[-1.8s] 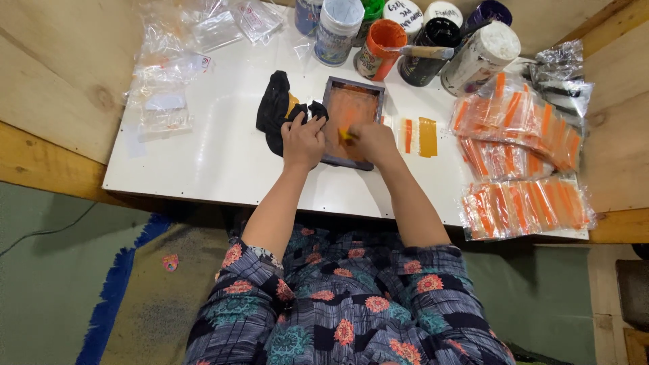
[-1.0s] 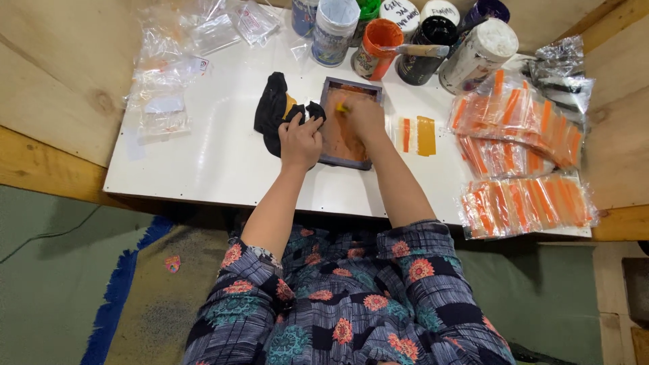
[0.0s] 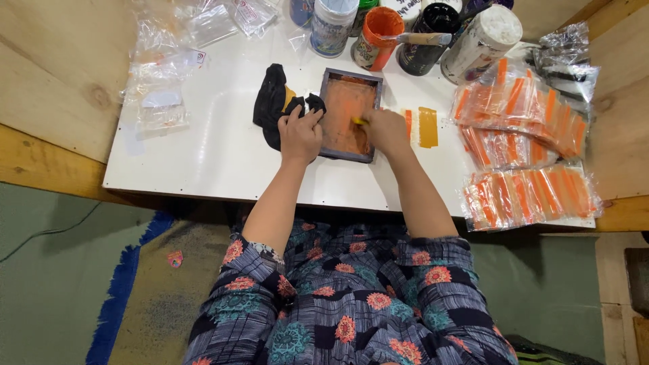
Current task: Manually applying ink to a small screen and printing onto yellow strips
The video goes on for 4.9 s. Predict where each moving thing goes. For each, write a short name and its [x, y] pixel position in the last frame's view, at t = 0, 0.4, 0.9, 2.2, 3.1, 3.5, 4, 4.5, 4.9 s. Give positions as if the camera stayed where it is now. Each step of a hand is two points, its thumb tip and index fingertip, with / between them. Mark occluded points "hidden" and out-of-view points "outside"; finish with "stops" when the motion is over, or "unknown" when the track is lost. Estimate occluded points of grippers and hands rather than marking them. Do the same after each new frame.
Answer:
small yellow squeegee: [359, 121] [349, 144] [353, 104] [353, 91] [345, 84] [356, 115] [350, 102] [366, 106] [359, 89]
right hand: [363, 126]/[362, 123] [352, 148]/[353, 144] [357, 102]/[357, 99] [353, 93]/[353, 87] [347, 87]/[346, 81] [353, 113]/[356, 108] [353, 106]/[353, 101] [365, 107]/[367, 103] [363, 93]/[363, 90]

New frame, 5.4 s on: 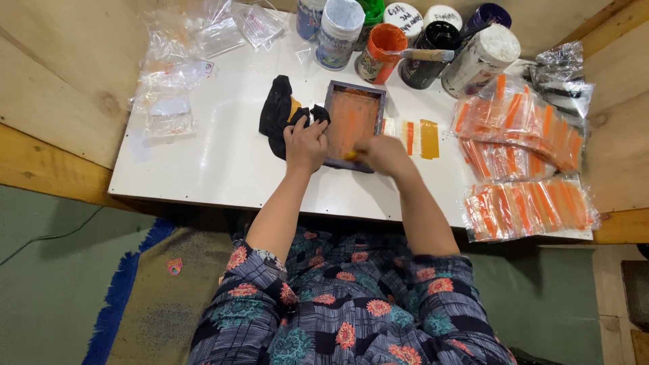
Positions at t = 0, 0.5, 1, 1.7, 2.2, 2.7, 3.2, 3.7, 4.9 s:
small yellow squeegee: [354, 154] [355, 94] [340, 140] [364, 108] [356, 144] [357, 144] [357, 144] [357, 145] [350, 95]
black cloth rag: [279, 118] [281, 116] [281, 118] [282, 116] [282, 118] [248, 121] [220, 133] stops
left hand: [319, 134]/[327, 124] [320, 134]/[327, 123] [318, 134]/[327, 124] [319, 134]/[328, 123] [320, 134]/[327, 124] [288, 118]/[275, 112] [289, 119]/[272, 103] [330, 120]/[330, 106] [326, 124]/[332, 107]
right hand: [359, 158]/[356, 154] [361, 98]/[360, 94] [346, 150]/[347, 146] [367, 112]/[366, 106] [361, 151]/[359, 143] [363, 150]/[359, 142] [361, 151]/[357, 143] [360, 153]/[359, 145] [357, 98]/[357, 99]

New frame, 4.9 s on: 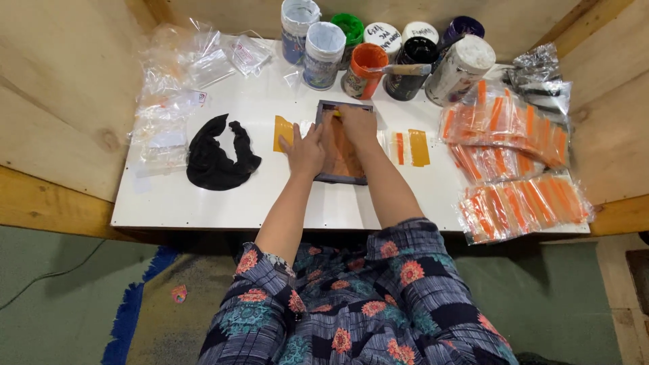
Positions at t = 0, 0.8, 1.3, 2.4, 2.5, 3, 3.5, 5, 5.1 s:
small yellow squeegee: [337, 113] [340, 165] [343, 133] [353, 141] [358, 144] [373, 151] [362, 155] [344, 173] [344, 173]
right hand: [344, 115]/[344, 116] [347, 164]/[344, 161] [349, 132]/[348, 128] [363, 135]/[360, 126] [364, 139]/[359, 132] [373, 149]/[366, 139] [373, 148]/[370, 138] [387, 88]/[415, 70] [387, 81]/[411, 64]

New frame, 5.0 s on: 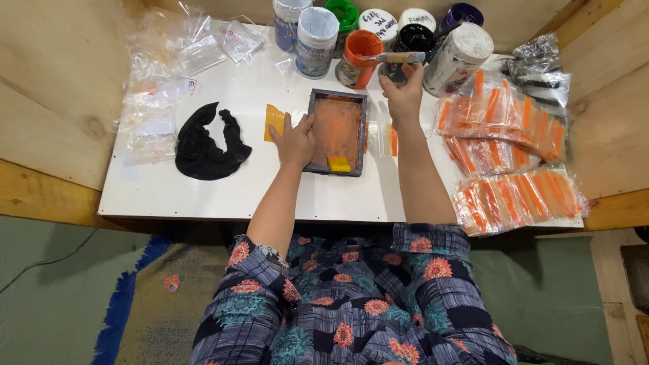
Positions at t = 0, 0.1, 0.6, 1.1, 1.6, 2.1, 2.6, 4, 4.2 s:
wooden-handled palette knife: [386, 58] [386, 57] [383, 48] [414, 69] [402, 95] [403, 95] stops
right hand: [382, 75]/[411, 56] [383, 68]/[408, 50] [387, 45]/[391, 41] [448, 73]/[442, 74] [414, 113]/[421, 104] [412, 115]/[419, 106] [413, 115]/[423, 104] [434, 112]/[417, 111] [438, 115]/[417, 114]

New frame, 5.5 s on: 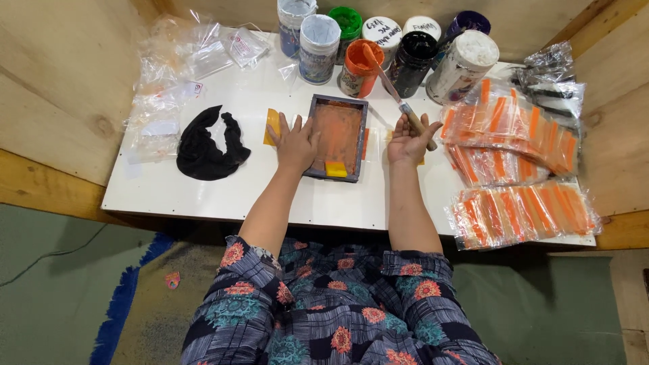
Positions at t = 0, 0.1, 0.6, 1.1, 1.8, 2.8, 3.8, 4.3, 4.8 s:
wooden-handled palette knife: [403, 105] [403, 105] [412, 109] [402, 123] [397, 125] [394, 125] [393, 124] [387, 128] [364, 136]
left hand: [318, 132]/[310, 120] [318, 132]/[310, 120] [310, 133]/[311, 120] [309, 135]/[310, 121] [308, 135]/[310, 120] [308, 134]/[309, 120] [314, 133]/[309, 119] [309, 134]/[309, 121] [305, 138]/[311, 121]
right hand: [442, 120]/[420, 116] [437, 118]/[415, 118] [435, 117]/[426, 121] [428, 118]/[430, 124] [420, 120]/[424, 123] [414, 121]/[418, 123] [416, 121]/[419, 122] [402, 125]/[408, 126] [372, 136]/[379, 132]

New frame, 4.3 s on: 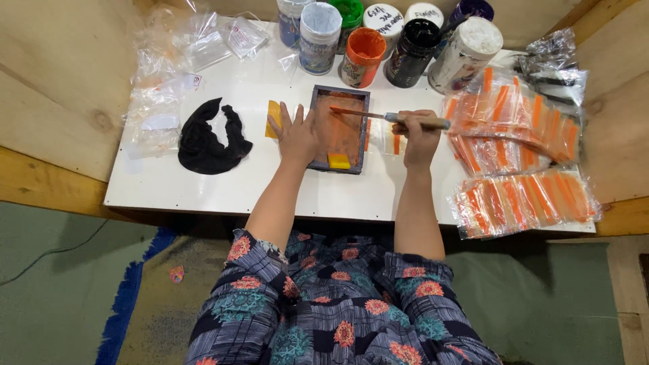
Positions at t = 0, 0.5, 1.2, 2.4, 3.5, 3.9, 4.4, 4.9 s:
wooden-handled palette knife: [391, 118] [369, 126] [358, 122] [367, 132] [375, 136] [403, 129] [413, 121] [419, 76]
right hand: [407, 115]/[413, 116] [377, 126]/[384, 122] [360, 122]/[365, 122] [374, 139]/[384, 140] [386, 137]/[395, 139] [427, 137]/[422, 142] [436, 136]/[425, 136] [431, 89]/[440, 84]

